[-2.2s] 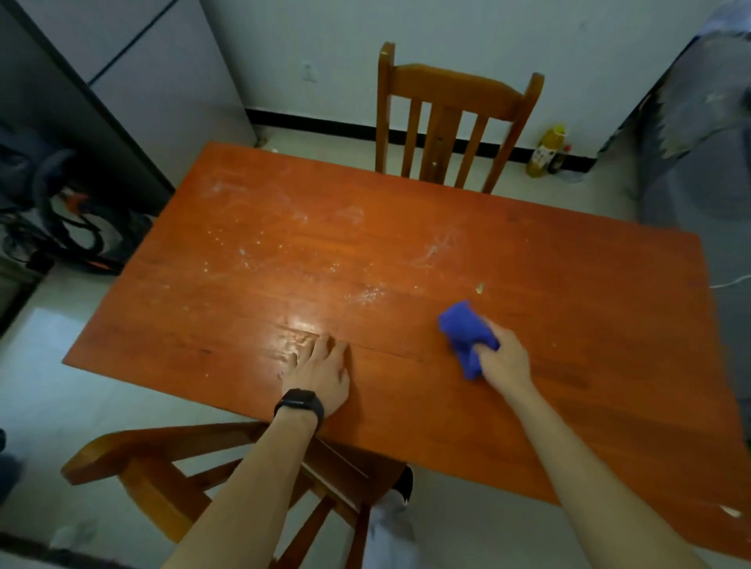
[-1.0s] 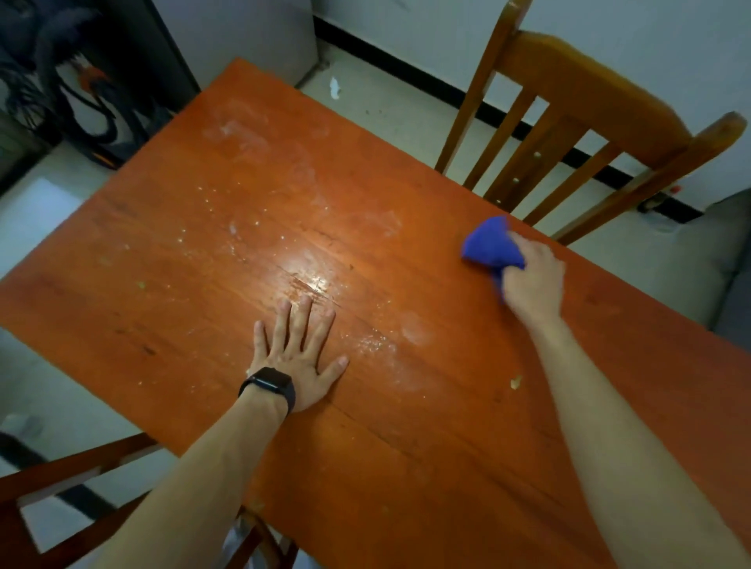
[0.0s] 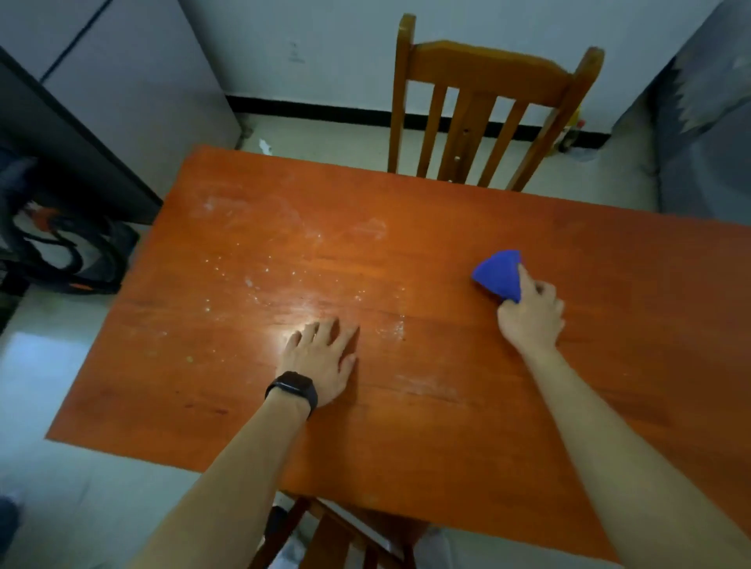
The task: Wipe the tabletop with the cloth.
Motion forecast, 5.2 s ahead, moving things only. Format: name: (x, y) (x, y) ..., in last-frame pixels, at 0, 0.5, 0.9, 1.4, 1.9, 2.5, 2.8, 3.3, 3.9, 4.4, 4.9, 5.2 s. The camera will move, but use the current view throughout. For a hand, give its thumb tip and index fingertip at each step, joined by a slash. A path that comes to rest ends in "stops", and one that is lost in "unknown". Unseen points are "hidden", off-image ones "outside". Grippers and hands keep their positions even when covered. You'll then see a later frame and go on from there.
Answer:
blue cleaning cloth: (500, 275) (431, 275) (315, 296) (367, 233) (266, 273) (293, 277) (430, 180) (306, 171) (307, 154) (212, 185) (165, 266) (184, 157)
left hand: (356, 351)/(354, 315) (212, 319)/(215, 282) (218, 290)/(216, 254) (230, 289)/(217, 251) (231, 290)/(219, 253) (230, 288)/(216, 252) (232, 288)/(218, 250) (230, 287)/(215, 247) (157, 222)/(154, 194) (149, 218)/(155, 195) (138, 223)/(157, 210) (142, 223)/(154, 203)
right hand: (508, 305)/(516, 272) (425, 296)/(442, 273) (329, 307)/(324, 279) (371, 243)/(368, 230) (294, 285)/(277, 254) (310, 286)/(300, 262) (412, 193)/(442, 181) (314, 180)/(323, 160) (308, 169)/(322, 147) (218, 195)/(221, 167) (169, 277)/(160, 265) (196, 161)/(189, 144)

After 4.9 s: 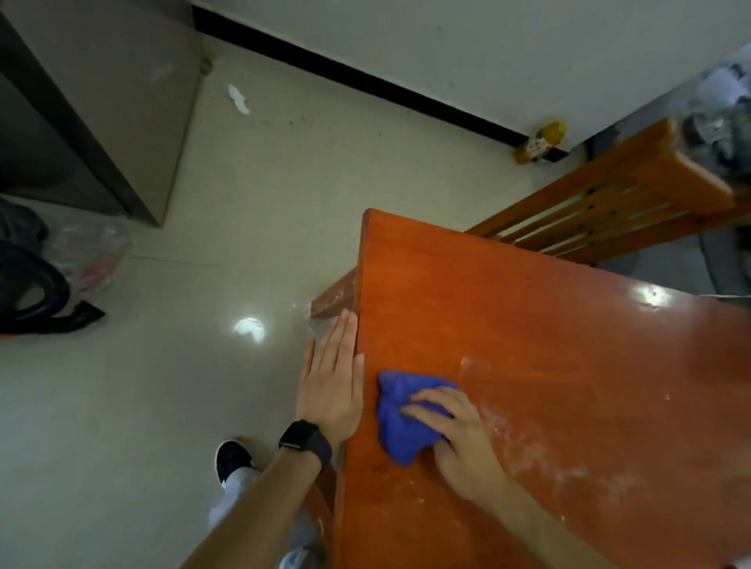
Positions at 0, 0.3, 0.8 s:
blue cleaning cloth: (408, 413) (392, 242) (416, 488)
left hand: (358, 353)/(350, 316) (363, 352)/(358, 314) (378, 400)/(371, 350)
right hand: (437, 436)/(399, 412) (425, 259)/(399, 223) (463, 515)/(414, 498)

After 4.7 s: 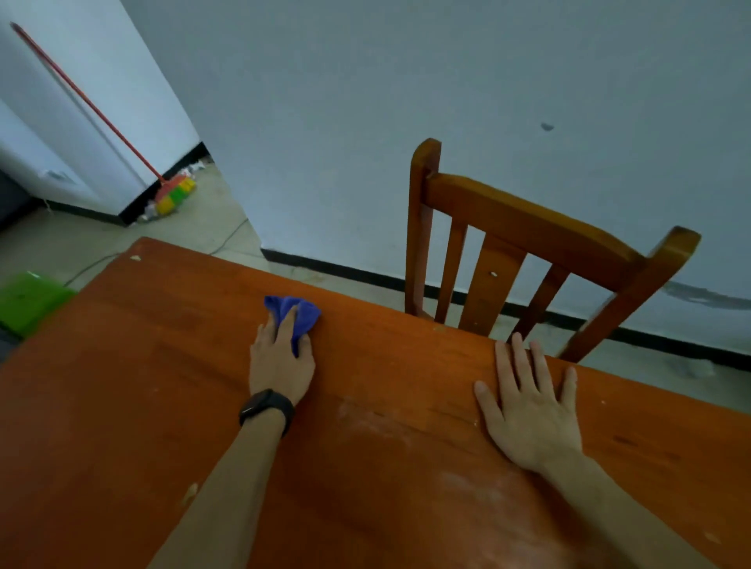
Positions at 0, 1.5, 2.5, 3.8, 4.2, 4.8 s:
blue cleaning cloth: (293, 317) (353, 461) outside (343, 430) (503, 412) (466, 425)
left hand: (303, 336)/(290, 303) (352, 514)/(351, 454) outside (347, 486)/(342, 421) (466, 447)/(493, 389) (441, 472)/(456, 406)
right hand: (479, 376)/(503, 336) outside outside outside outside outside

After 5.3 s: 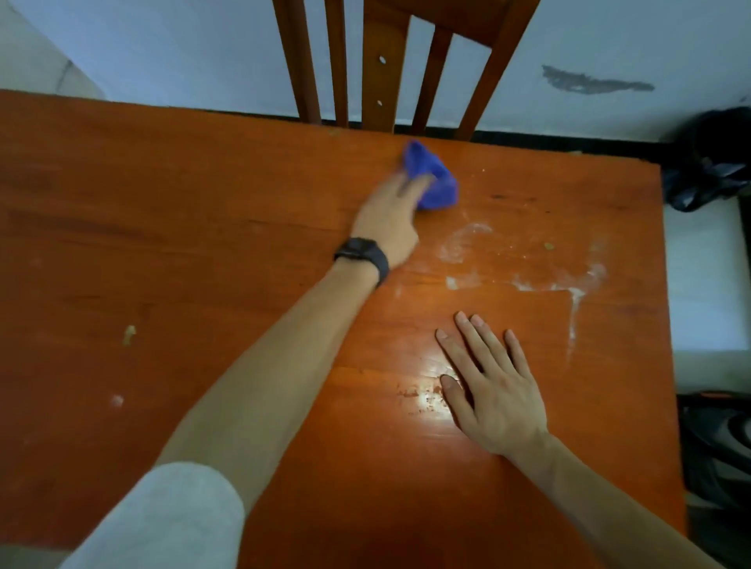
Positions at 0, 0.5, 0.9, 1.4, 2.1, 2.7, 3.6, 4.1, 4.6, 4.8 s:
blue cleaning cloth: (429, 178) (430, 147) (481, 150) (650, 184) (687, 147) (464, 220) (550, 245) (552, 242) (502, 186) (647, 220)
left hand: (397, 215)/(426, 173) (409, 188)/(429, 142) (457, 167)/(473, 132) (621, 194)/(651, 170) (655, 163)/(688, 128) (454, 252)/(464, 215) (530, 278)/(540, 232) (536, 277)/(550, 234) (495, 216)/(507, 176) (622, 233)/(644, 206)
right hand: (449, 375)/(447, 331) (447, 372)/(445, 330) (487, 381)/(478, 344) (673, 342)/(694, 315) (671, 339)/(698, 316) (616, 352)/(656, 317) (622, 350)/(660, 315) (627, 348)/(663, 316) (623, 350)/(658, 316) (624, 347)/(654, 314)

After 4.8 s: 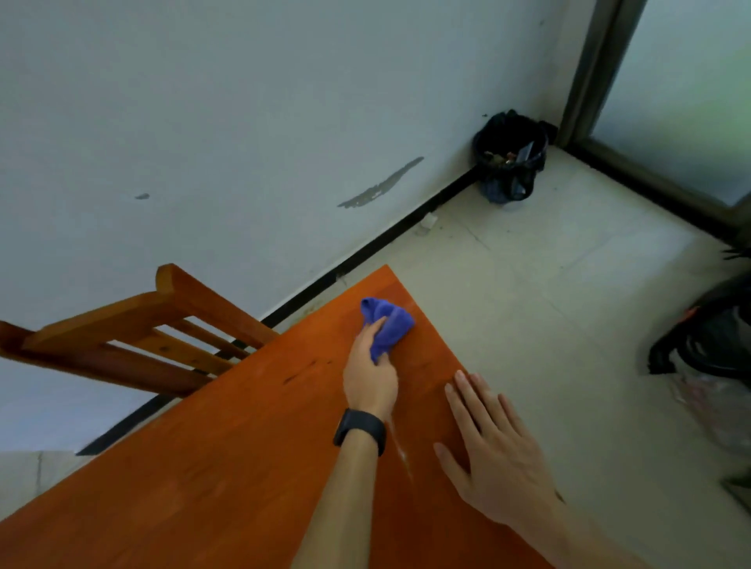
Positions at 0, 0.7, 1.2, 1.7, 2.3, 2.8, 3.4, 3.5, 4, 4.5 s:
blue cleaning cloth: (388, 323) (478, 287) (281, 431) (334, 368) (387, 559) outside (466, 552) outside (454, 474) (443, 371)
left hand: (378, 346)/(378, 315) (462, 301)/(473, 275) (301, 473)/(283, 425) (338, 408)/(320, 368) outside/(389, 543) outside outside outside outside outside
right hand: (437, 443)/(452, 386) (439, 440)/(455, 386) (440, 444)/(457, 388) (487, 516)/(493, 447) outside/(410, 504) outside/(337, 561) (475, 563)/(465, 512) outside (466, 500)/(452, 458) (460, 388)/(441, 356)

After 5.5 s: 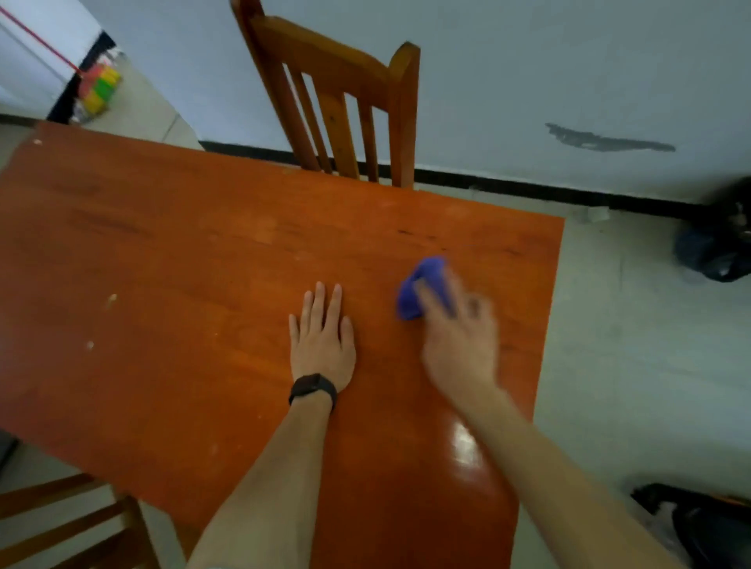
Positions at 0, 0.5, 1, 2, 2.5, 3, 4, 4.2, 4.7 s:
blue cleaning cloth: (425, 289) (525, 252) (253, 256) (400, 186) (468, 215) (412, 265) (308, 348) (184, 429) (323, 312)
left hand: (346, 318)/(335, 288) (340, 312)/(337, 287) (223, 254)/(214, 231) (224, 254)/(211, 229) (318, 250)/(310, 221) (385, 277)/(384, 244) (215, 405)/(204, 372) (169, 437)/(151, 402) (233, 345)/(221, 313)
right hand: (438, 324)/(424, 285) (524, 283)/(527, 246) (265, 283)/(244, 249) (395, 216)/(402, 182) (462, 250)/(469, 211) (407, 309)/(402, 263) (329, 388)/(318, 345) (207, 472)/(170, 442) (338, 352)/(328, 312)

